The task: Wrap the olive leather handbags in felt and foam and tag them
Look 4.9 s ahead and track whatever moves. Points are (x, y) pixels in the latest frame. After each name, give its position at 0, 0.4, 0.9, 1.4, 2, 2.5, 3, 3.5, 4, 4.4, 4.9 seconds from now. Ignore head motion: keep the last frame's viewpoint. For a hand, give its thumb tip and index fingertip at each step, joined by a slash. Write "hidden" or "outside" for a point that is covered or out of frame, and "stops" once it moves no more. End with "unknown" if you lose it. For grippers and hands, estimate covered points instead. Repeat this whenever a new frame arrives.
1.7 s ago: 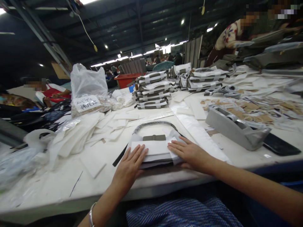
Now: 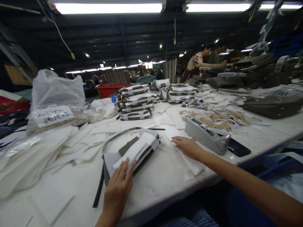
olive leather handbag with white padding: (132, 156) (132, 154) (128, 148) (127, 148) (141, 153) (145, 167) (145, 167) (147, 167) (147, 164) (150, 166) (147, 168)
long white felt strip: (185, 153) (182, 160) (163, 172) (145, 190) (134, 167) (129, 156) (126, 156) (113, 154) (124, 187) (128, 198) (134, 200)
left hand: (129, 174)/(135, 161) (128, 173)/(135, 160) (119, 165)/(119, 151) (119, 166)/(119, 153) (133, 172)/(138, 162) (143, 192)/(148, 186) (144, 191)/(149, 186) (141, 193)/(149, 184) (138, 194)/(140, 183) (132, 195)/(135, 184) (132, 198)/(140, 182)
right hand: (176, 146)/(170, 143) (178, 143)/(175, 144) (160, 161)/(157, 155) (129, 184)/(122, 169) (134, 192)/(131, 187) (128, 145)/(134, 145) (127, 142)/(128, 143) (118, 139)/(118, 139) (138, 187)/(128, 192) (144, 194)/(134, 200) (138, 158)/(138, 155)

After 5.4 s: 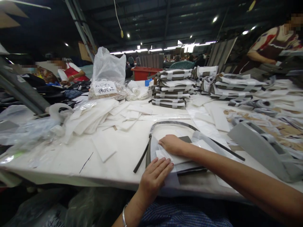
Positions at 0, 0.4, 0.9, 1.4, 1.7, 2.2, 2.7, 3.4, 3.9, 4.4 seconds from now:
long white felt strip: (170, 173) (171, 175) (170, 173) (168, 161) (169, 165) (165, 188) (174, 207) (172, 170) (167, 159) (166, 157)
left hand: (165, 175)/(172, 165) (165, 175)/(172, 165) (162, 172)/(171, 163) (169, 179)/(171, 161) (167, 173)/(173, 162) (168, 174)/(176, 166) (167, 173)/(175, 166) (167, 176)/(172, 168) (162, 172)/(168, 165) (159, 179)/(171, 160)
right hand: (159, 143)/(159, 144) (163, 136)/(166, 141) (168, 150)/(162, 144) (175, 169)/(168, 160) (182, 177)/(173, 171) (174, 195)/(164, 189) (184, 213)/(171, 207) (178, 162)/(169, 160) (166, 153)/(167, 154) (163, 146)/(165, 142)

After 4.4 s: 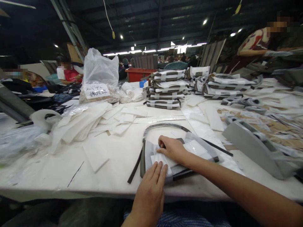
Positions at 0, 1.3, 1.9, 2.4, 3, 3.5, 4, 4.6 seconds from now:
olive leather handbag with white padding: (179, 158) hidden (176, 158) (175, 157) (171, 158) (170, 157) (172, 156) (174, 159)
piece of clear tape: hidden outside outside (235, 166) (158, 159) (157, 159) (157, 153) (157, 153)
right hand: (158, 150)/(160, 146) outside outside (246, 176)/(237, 174) (160, 159)/(159, 159) (158, 157)/(158, 155) (155, 153)/(156, 145) (153, 154)/(157, 149)

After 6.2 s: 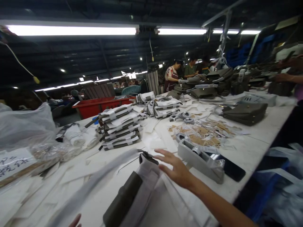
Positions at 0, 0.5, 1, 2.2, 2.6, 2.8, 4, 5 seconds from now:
olive leather handbag with white padding: (135, 199) (130, 204) (123, 213) outside outside outside outside outside
coiled strap wrapped in white felt: (182, 137) (182, 137) (172, 137) outside outside (114, 210) (78, 225) outside
small white and brown paper band: (161, 194) (161, 194) hidden hidden hidden hidden (147, 187) (121, 212)
right hand: (159, 165)/(154, 156) (190, 138)/(185, 139) (174, 144)/(173, 140) (106, 194)/(101, 193) (107, 195)/(105, 189) (134, 189)/(132, 189) (150, 189)/(149, 190) (123, 203)/(119, 203)

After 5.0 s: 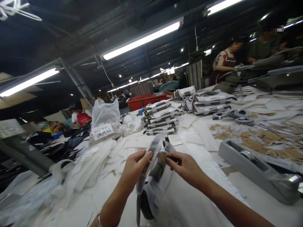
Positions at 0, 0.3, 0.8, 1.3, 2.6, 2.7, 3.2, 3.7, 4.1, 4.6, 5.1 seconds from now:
olive leather handbag with white padding: (159, 180) (156, 183) (151, 187) (149, 190) (155, 188) (155, 188) (164, 179) (162, 180) (164, 175) stops
long white felt strip: (154, 194) (153, 196) (148, 197) (146, 199) (150, 204) (150, 204) (153, 198) (157, 194) (157, 188) (156, 187) (156, 186)
coiled strap wrapped in white felt: (154, 154) (155, 154) (155, 154) (156, 155) (158, 156) (158, 156) (160, 153) (155, 156) (150, 157) stops
small white and brown paper band: (166, 158) (156, 156) (144, 147) (158, 160) (151, 157) (152, 157) (152, 153) (152, 159) (148, 157) stops
piece of clear tape: hidden hidden hidden hidden hidden hidden hidden hidden (269, 163) (281, 162) (234, 168)
left hand: (153, 152)/(155, 156) (153, 153)/(157, 152) (152, 153)/(140, 136) (153, 155)/(152, 151) (149, 159)/(153, 157) (149, 159)/(151, 154) (153, 170)/(155, 153) (156, 159)/(152, 155) (149, 157)/(146, 155) unknown
right hand: (165, 159)/(162, 160) (157, 153)/(151, 157) (153, 152)/(149, 152) (157, 159)/(155, 161) (155, 159)/(158, 164) (154, 158)/(157, 163) (156, 160)/(157, 162) (173, 160)/(167, 155) (270, 159)/(274, 169) (285, 161)/(280, 167) unknown

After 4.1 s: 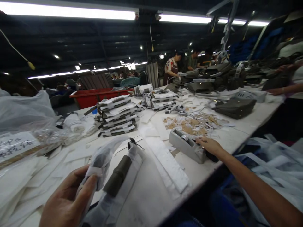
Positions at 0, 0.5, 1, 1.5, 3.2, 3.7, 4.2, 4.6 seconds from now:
olive leather handbag with white padding: (117, 186) (117, 185) (117, 184) (108, 189) hidden (124, 173) stops
long white felt strip: (107, 209) (106, 208) (106, 206) (93, 221) hidden hidden hidden hidden
coiled strap wrapped in white felt: (98, 169) (98, 169) (98, 168) (102, 171) hidden (117, 168) stops
small white and brown paper band: (95, 172) (94, 171) (93, 171) (102, 168) hidden (112, 163) stops
piece of clear tape: (195, 141) (200, 139) (178, 153) (135, 181) hidden hidden hidden hidden
brown hang tag with string: hidden hidden hidden hidden hidden (177, 122) (173, 122) (158, 169)
right hand: (195, 138)/(197, 144) (202, 138)/(200, 142) unknown

